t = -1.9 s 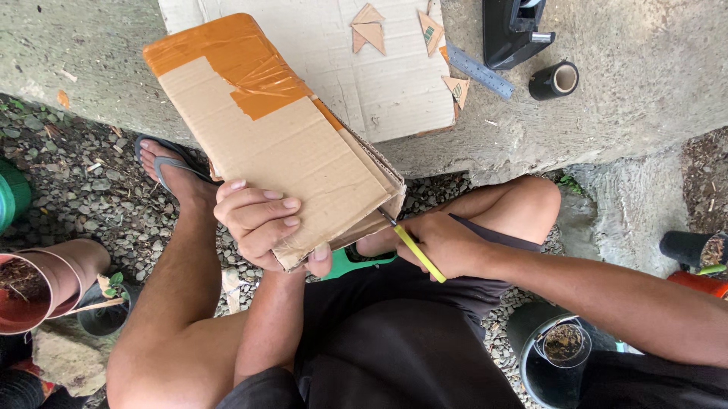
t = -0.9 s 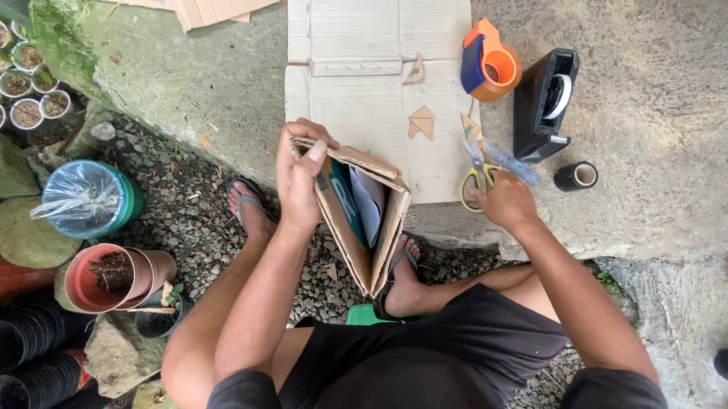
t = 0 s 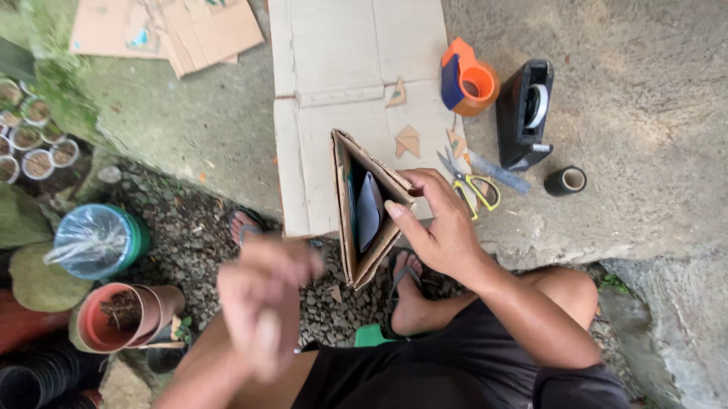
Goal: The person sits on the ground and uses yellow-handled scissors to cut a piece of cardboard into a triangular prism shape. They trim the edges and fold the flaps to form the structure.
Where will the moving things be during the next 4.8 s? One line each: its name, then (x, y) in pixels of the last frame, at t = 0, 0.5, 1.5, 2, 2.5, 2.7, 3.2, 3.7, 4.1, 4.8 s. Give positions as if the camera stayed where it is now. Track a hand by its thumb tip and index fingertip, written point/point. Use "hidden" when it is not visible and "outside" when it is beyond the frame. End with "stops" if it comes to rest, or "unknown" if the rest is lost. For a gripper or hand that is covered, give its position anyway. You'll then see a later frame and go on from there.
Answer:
triangular cardboard box: (366, 207) (372, 185) (379, 211) (374, 202) (380, 205) (386, 206) (394, 203) (377, 207) (369, 242) (369, 179)
left hand: (276, 314)/(276, 288) outside (345, 201)/(361, 182) (521, 371)/(544, 364) (594, 400)/(603, 368) (592, 397)/(607, 365) outside/(603, 408) (399, 256)/(397, 218) (343, 234)/(358, 214) (352, 194)/(359, 183)
right hand: (394, 206)/(401, 175) (395, 180)/(408, 156) (420, 196)/(437, 151) (419, 142)/(422, 136) (441, 152)/(441, 146) (448, 157)/(447, 152) (456, 153)/(455, 146) (425, 174)/(422, 168) (401, 241)/(415, 171) (406, 197)/(421, 158)

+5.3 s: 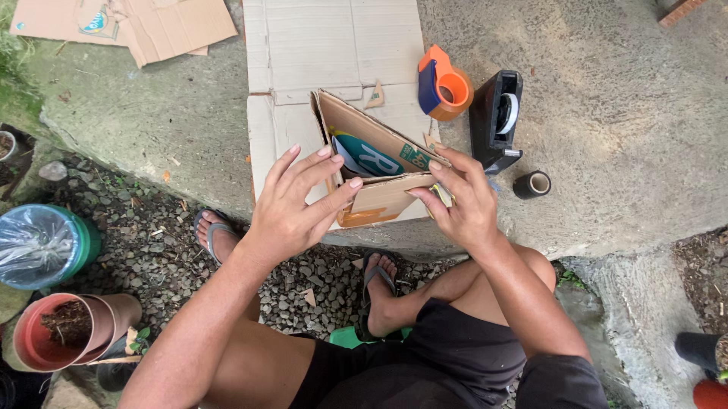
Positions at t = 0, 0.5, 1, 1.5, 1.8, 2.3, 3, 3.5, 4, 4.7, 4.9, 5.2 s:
triangular cardboard box: (373, 165) (376, 161) (382, 161) (376, 159) (373, 166) (373, 174) (381, 179) (379, 179) (389, 180) (386, 187) (377, 191) (371, 191)
left hand: (340, 204)/(355, 183) (360, 195)/(367, 184) (366, 194)/(368, 180) (345, 205)/(365, 195) (356, 217)/(361, 207) (350, 222)/(355, 216) (338, 227)/(353, 193) (339, 152)/(323, 103) (328, 158)/(322, 127) (306, 167)/(305, 139) (305, 168)/(284, 136) (312, 185)/(318, 163)
right hand: (411, 191)/(431, 161) (397, 203)/(403, 187) (433, 205)/(433, 182) (439, 200)/(439, 186) (435, 206)/(437, 197) (427, 212)/(433, 210) (426, 224)/(430, 222) (447, 238)/(434, 223) (459, 239)/(444, 224) (443, 242)/(456, 207) (424, 253)/(436, 214) (406, 259)/(427, 223)

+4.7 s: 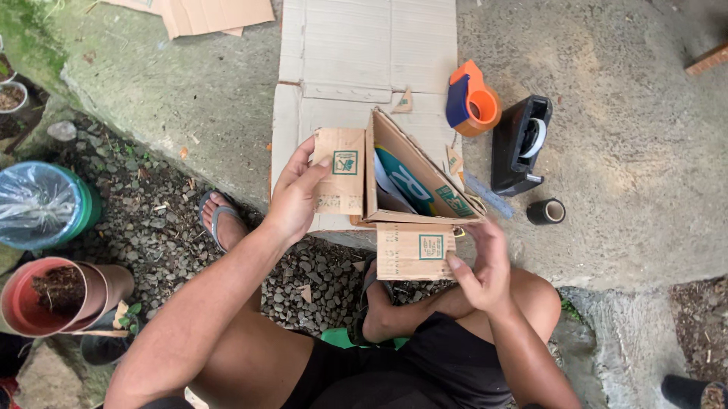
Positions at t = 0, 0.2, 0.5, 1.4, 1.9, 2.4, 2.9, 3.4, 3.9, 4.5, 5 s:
triangular cardboard box: (404, 193) (395, 196) (391, 196) (388, 192) (387, 197) (386, 194) (387, 196) (394, 202) (381, 231) (414, 206) (413, 191)
left hand: (327, 162)/(328, 134) (326, 163)/(310, 128) (333, 181)/(344, 161) (360, 164)/(357, 158) (368, 155)/(360, 155) (346, 139)/(346, 160) (339, 146)/(322, 98) (354, 193)/(337, 147) (334, 222)/(316, 187) (332, 221)/(331, 196) (349, 241)/(345, 205)
right hand: (453, 256)/(471, 223) (433, 264)/(450, 228) (414, 268)/(440, 235) (408, 269)/(415, 224) (405, 276)/(396, 235) (407, 288)/(387, 256) (390, 293)/(389, 258) (449, 274)/(439, 248) (436, 252)/(421, 234) (416, 281)/(417, 235) (428, 240)/(409, 216)

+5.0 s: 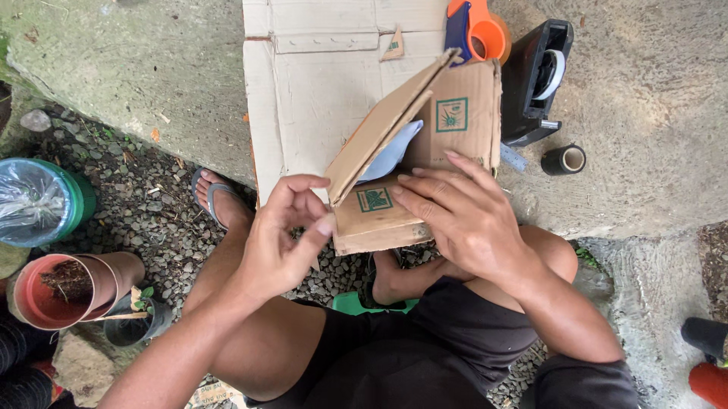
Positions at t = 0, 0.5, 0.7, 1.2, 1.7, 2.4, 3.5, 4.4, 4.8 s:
triangular cardboard box: (404, 159) (401, 134) (403, 133) (398, 134) (399, 137) (387, 136) (384, 149) (366, 181) (366, 182)
left hand: (337, 222)/(330, 182) (337, 165)/(336, 143) (338, 164)/(336, 140) (328, 160)/(328, 145) (327, 160)/(327, 148) (327, 166)/(318, 146) (314, 159)/(324, 171) (298, 156)/(293, 165) (296, 167)/(295, 160)
right hand: (425, 211)/(401, 188) (380, 212)/(376, 194) (382, 209)/(371, 176) (364, 216)/(360, 188) (368, 229)/(358, 194) (362, 234)/(375, 193) (445, 162)/(452, 136) (418, 226)/(423, 200) (414, 225)/(418, 198)

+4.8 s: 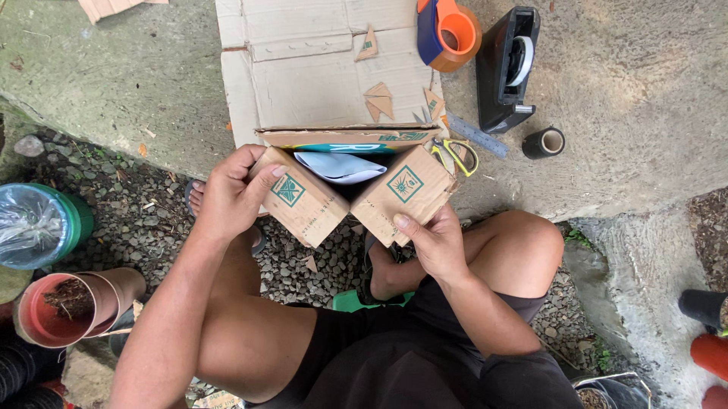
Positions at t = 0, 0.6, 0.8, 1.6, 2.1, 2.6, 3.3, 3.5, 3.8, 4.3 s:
yellow-handled scissors: (449, 149) (449, 149) (449, 149) (449, 149) (449, 149) (449, 149) (449, 149) (449, 149) (456, 142) (462, 161)
left hand: (281, 170)/(280, 164) (288, 172)/(292, 165) (292, 198)/(313, 173) (322, 185)/(223, 108) (296, 142)/(238, 102) (368, 228)/(371, 184) (370, 214)/(399, 183) (367, 215)/(393, 182) (365, 218)/(394, 185) (359, 221)/(395, 185)
right hand: (400, 217)/(403, 191) (414, 221)/(422, 183) (410, 216)/(454, 175) (403, 197)/(423, 143) (389, 212)/(418, 164) (394, 194)/(411, 146) (425, 172)/(427, 148) (456, 153)/(461, 137) (435, 166)/(445, 140) (453, 190)/(453, 175)

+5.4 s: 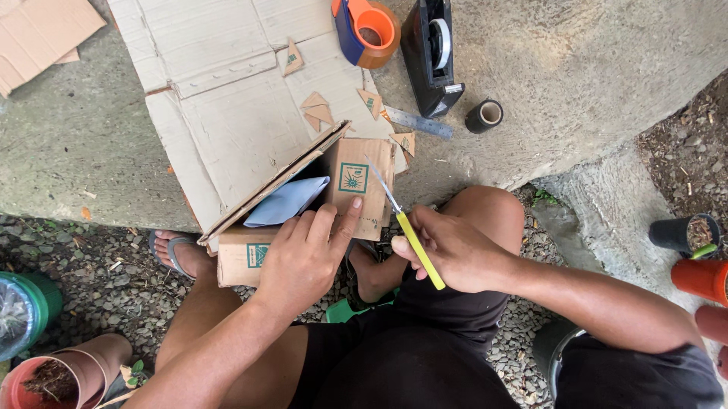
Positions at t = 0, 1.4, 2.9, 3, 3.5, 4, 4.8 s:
triangular cardboard box: (301, 202) (304, 205) (289, 201) (288, 201) (288, 203) (284, 192) (282, 203)
yellow-handled scissors: (406, 227) (406, 206) (373, 127) stops
left hand: (332, 239)/(356, 197) (337, 244)/(361, 205) (312, 235)/(320, 195) (307, 235)/(315, 195) (310, 232)/(313, 197) (300, 225)/(280, 185) (294, 216)/(282, 205)
right hand: (393, 242)/(413, 246) (396, 219)/(413, 231) (365, 185)/(375, 121) (362, 168)/(361, 127) (366, 153)/(358, 137) (345, 163)/(341, 149) (343, 172)/(333, 154)

